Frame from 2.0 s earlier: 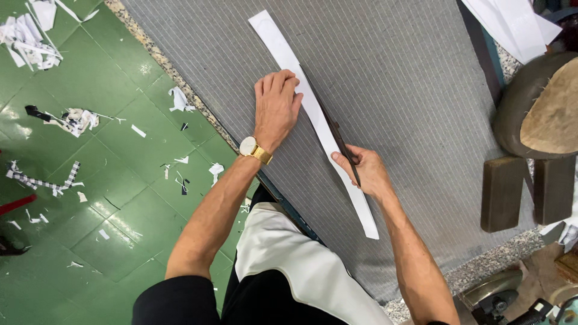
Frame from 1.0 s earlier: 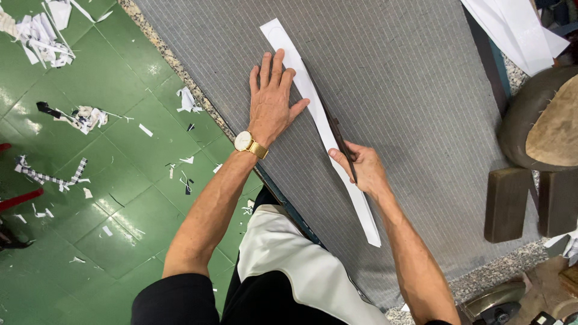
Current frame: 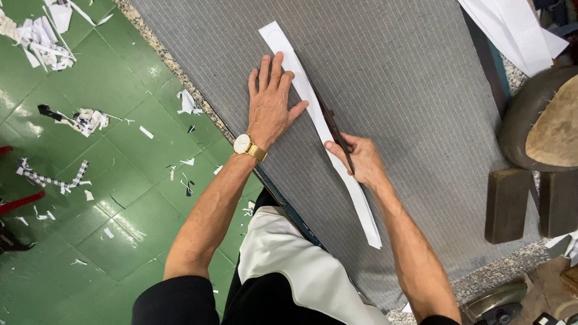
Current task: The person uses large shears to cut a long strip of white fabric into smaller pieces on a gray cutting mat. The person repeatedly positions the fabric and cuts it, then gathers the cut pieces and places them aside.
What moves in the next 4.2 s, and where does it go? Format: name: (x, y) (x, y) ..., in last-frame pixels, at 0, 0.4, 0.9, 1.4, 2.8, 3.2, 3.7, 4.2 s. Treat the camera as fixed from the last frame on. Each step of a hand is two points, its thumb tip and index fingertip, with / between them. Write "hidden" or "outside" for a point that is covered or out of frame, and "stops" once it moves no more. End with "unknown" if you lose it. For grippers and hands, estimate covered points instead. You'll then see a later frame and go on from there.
large dark shears: (328, 116) (328, 116) (323, 107) (322, 105) (439, 205) (435, 198) stops
curved white fabric strip: (322, 131) (323, 130) (322, 128) (322, 126) (341, 159) stops
thin white fabric trimmings: hidden hidden hidden hidden (348, 136) (348, 136) (347, 139) (384, 141)
left hand: (307, 101)/(292, 78) (307, 101)/(292, 78) (306, 102)/(292, 79) (307, 101)/(292, 79) (350, 189)/(370, 185) (342, 187)/(372, 186) (341, 131)/(339, 132) (382, 139)/(378, 142)
right hand: (326, 143)/(324, 141) (329, 141)/(328, 138) (321, 132)/(319, 134) (322, 130)/(321, 139) (418, 218)/(421, 215) (413, 213)/(423, 208) (411, 212)/(425, 211) (411, 213)/(424, 214)

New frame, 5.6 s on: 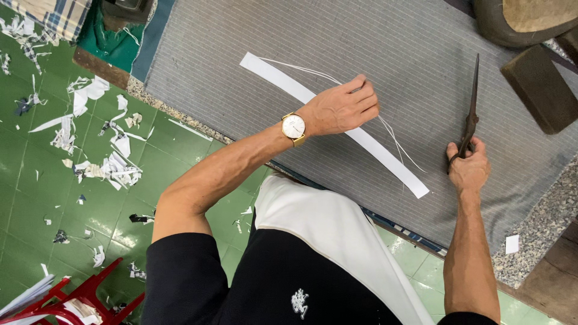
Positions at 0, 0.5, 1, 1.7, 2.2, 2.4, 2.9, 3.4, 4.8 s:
large dark shears: (472, 117) (472, 118) (469, 124) (472, 124) (474, 123) (473, 124) (474, 121) (468, 123) (460, 121)
curved white fabric strip: (354, 133) (354, 133) (345, 120) (359, 10) (358, 16) stops
curved white fabric strip: hidden outside outside outside outside outside outside outside (321, 119)
thin white fabric trimmings: (363, 97) (270, 136) hidden hidden hidden hidden hidden hidden hidden
left hand: (373, 103)/(369, 105) (283, 138)/(266, 133) (318, 109)/(324, 95) outside outside outside outside outside (354, 140)/(343, 121)

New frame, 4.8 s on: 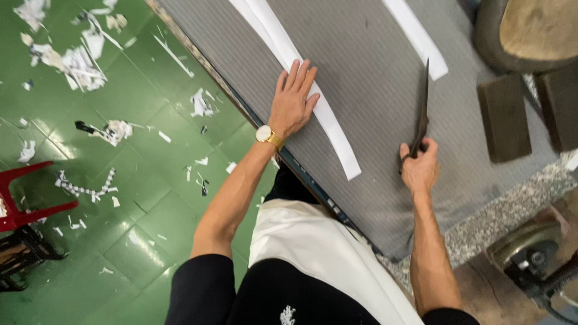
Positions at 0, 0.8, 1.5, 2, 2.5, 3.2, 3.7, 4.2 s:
large dark shears: (423, 120) (373, 205) (373, 209) (363, 213) (320, 207) (304, 199) (314, 180) (315, 179)
curved white fabric strip: (294, 59) (314, 102) (307, 94) (295, 72) (287, 56) (296, 68) stops
left hand: (319, 96)/(314, 70) (329, 146)/(335, 123) (329, 161)/(338, 143) (322, 164)/(342, 143) (315, 157)/(337, 141) stops
right hand: (405, 147)/(423, 143) (375, 235)/(384, 216) (375, 239)/(381, 220) (355, 240)/(365, 228) (301, 226)/(308, 219) (281, 210)/(284, 205) (289, 185)/(292, 184) (290, 182)/(294, 182)

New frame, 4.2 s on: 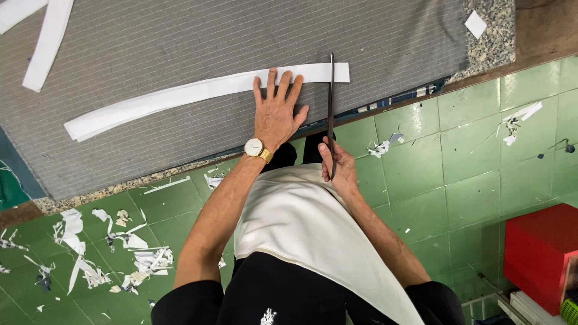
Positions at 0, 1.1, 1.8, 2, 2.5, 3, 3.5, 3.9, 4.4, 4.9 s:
large dark shears: (331, 117) (446, 107) (377, 60) (380, 67) (378, 75) (384, 74) (401, 73) (390, 67) (384, 65) (385, 64)
curved white fabric strip: (206, 89) (189, 95) (214, 93) (234, 87) (247, 85) (258, 82) stops
left hand: (306, 106)/(302, 76) (306, 104)/(298, 79) (311, 80)/(293, 76) (310, 79)/(277, 78) (309, 78)/(277, 79) (315, 79)/(281, 80) stops
right hand: (321, 145)/(323, 140) (420, 133)/(412, 126) (404, 86)/(392, 76) (409, 86)/(392, 77) (409, 90)/(393, 81) (415, 87)/(399, 81) (436, 82)/(419, 81) (423, 78)/(406, 75) (418, 75)/(403, 72) (417, 74)/(403, 70)

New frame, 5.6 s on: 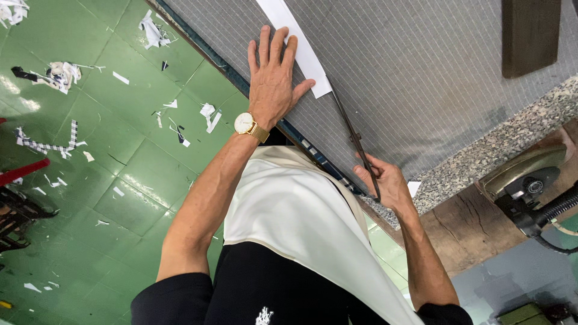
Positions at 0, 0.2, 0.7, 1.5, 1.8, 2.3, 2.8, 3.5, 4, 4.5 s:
large dark shears: (354, 137) (355, 137) (354, 137) (353, 133) (350, 128) (352, 127) (348, 117) (348, 114) (342, 102) (343, 102)
curved white fabric strip: (281, 16) (281, 17) (282, 17) (280, 15) (279, 14) (278, 11) (274, 8) (271, 3) stops
left hand: (315, 81)/(294, 38) (314, 80)/(294, 38) (315, 80)/(294, 38) (315, 81)/(293, 38) (315, 81)/(293, 38) (316, 81)/(294, 37) (315, 81)/(293, 38) (316, 81)/(291, 50) (300, 68)/(294, 56) (299, 68)/(293, 55)
right hand: (356, 168)/(357, 155) (356, 168)/(356, 155) (355, 169)/(357, 154) (353, 164)/(355, 152) (350, 158)/(352, 146) (353, 157)/(353, 146) (348, 147)/(351, 134) (349, 144)/(351, 133) (343, 135)/(347, 123) (344, 133)/(345, 122)

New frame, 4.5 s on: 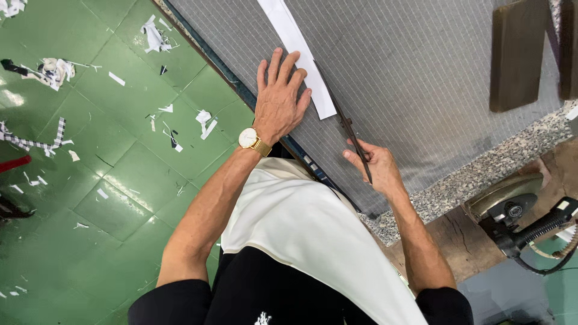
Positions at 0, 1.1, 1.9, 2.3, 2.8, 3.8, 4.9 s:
large dark shears: (346, 123) (340, 110) (341, 111) (340, 111) (333, 97) (327, 84) (319, 69)
curved white fabric strip: (285, 25) (274, 7) outside outside (273, 2) outside outside
left hand: (308, 89)/(304, 77) (308, 81)/(302, 73) (302, 64)/(282, 24) (302, 61)/(281, 36) (290, 50)/(281, 39) (290, 44)/(281, 39) (290, 43)/(280, 38)
right hand: (346, 152)/(346, 142) (340, 143)/(342, 134) (341, 140)/(341, 132) (341, 139)/(343, 131) (333, 127)/(335, 120) (325, 113)/(327, 106) (317, 99)/(317, 95)

